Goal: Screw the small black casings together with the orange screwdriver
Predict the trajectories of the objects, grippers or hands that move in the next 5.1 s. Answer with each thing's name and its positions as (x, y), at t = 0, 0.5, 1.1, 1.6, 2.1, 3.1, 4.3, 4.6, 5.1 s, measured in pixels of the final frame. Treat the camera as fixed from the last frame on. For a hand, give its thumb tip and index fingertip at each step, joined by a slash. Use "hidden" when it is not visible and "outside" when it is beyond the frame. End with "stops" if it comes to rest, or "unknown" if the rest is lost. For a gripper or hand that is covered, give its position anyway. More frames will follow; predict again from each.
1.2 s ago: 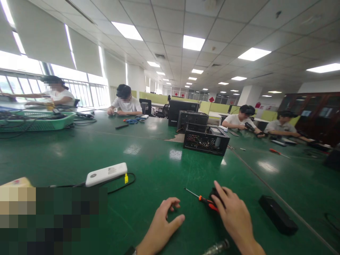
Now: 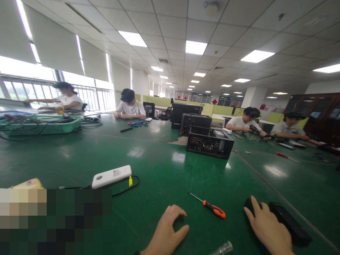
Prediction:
small black casing: (251, 207) (254, 209) (256, 209) (260, 202) stops
small black casing: (290, 223) (290, 223) (290, 223) (290, 220) (287, 207) (192, 227) stops
orange and black screwdriver: (211, 207) (211, 207) (211, 207) (211, 207) (211, 207) (220, 194) (213, 192) (216, 194) (208, 201)
right hand: (250, 206)/(252, 198) (256, 212)/(253, 199) (252, 207)/(253, 196) (259, 209)/(259, 219) (284, 210)/(291, 209) (226, 196)/(224, 194) (219, 184)/(215, 173) (217, 188)/(219, 185) (211, 193)/(211, 189)

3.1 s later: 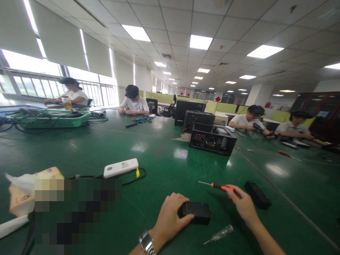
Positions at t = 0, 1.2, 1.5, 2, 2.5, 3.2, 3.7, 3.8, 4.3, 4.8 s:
small black casing: (195, 212) (196, 212) (196, 211) (196, 211) (196, 212) (196, 211) (191, 209) (191, 210) (186, 205) (185, 205)
flat black casing lid: (195, 208) (196, 208) (196, 208) (196, 208) (195, 208) (196, 208) (191, 206) (191, 207) (186, 201) (184, 199)
orange and black screwdriver: (221, 187) (216, 183) (218, 185) (211, 190) (211, 191) (212, 200) stops
clear-handled tester screwdriver: (219, 234) (219, 234) (219, 234) (219, 234) (219, 234) (219, 234) (219, 234) (219, 234) (211, 230) (219, 215)
left hand: (192, 217)/(191, 203) (192, 217)/(192, 205) (192, 218)/(191, 205) (192, 217)/(191, 205) (191, 218)/(191, 205) (191, 217)/(192, 205) (185, 215)/(187, 199) (186, 215)/(188, 201) (183, 210)/(182, 200) (184, 205)/(182, 198)
right hand: (227, 188)/(225, 187) (221, 176)/(217, 167) (219, 180)/(221, 177) (214, 184)/(213, 181) (214, 185)/(213, 181) (218, 201)/(212, 194) (217, 206)/(218, 206) (218, 207)/(217, 204) (212, 234)/(214, 238) (218, 213)/(217, 222)

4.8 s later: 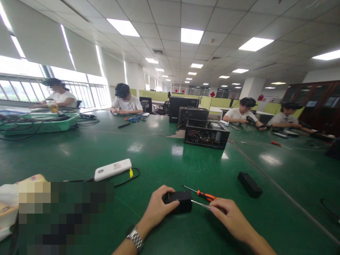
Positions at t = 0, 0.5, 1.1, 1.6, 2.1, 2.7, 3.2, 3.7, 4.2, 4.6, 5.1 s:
small black casing: (178, 202) (186, 212) (189, 214) (190, 216) (190, 216) (188, 212) (187, 212) (187, 211) (185, 216) (187, 213) (188, 210)
flat black casing lid: (178, 196) (187, 208) (190, 211) (191, 211) hidden hidden hidden (186, 235) (194, 209) (184, 200) (186, 201)
clear-handled tester screwdriver: (210, 208) (209, 214) (208, 216) hidden hidden (212, 222) (214, 213) stops
left hand: (177, 201)/(176, 195) (187, 217)/(184, 205) (188, 221)/(186, 208) (188, 223)/(187, 208) (189, 224)/(188, 208) (183, 222)/(185, 204) (183, 221)/(183, 205) (185, 221)/(186, 202) (193, 215)/(190, 213) (178, 193)/(182, 194) (185, 210)/(187, 195)
right hand: (211, 207)/(210, 215) (210, 212)/(213, 220) (207, 202)/(207, 214) (204, 203)/(199, 207) (201, 204)/(197, 213) (214, 210)/(219, 219) unknown

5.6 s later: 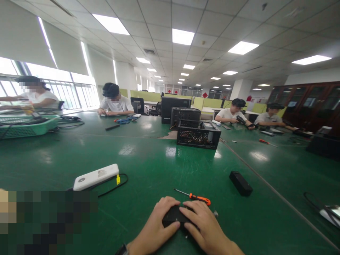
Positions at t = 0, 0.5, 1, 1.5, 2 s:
left hand: (177, 224)/(181, 206) (176, 222)/(179, 208) (178, 222)/(180, 209) (177, 223)/(177, 208) (172, 224)/(172, 210)

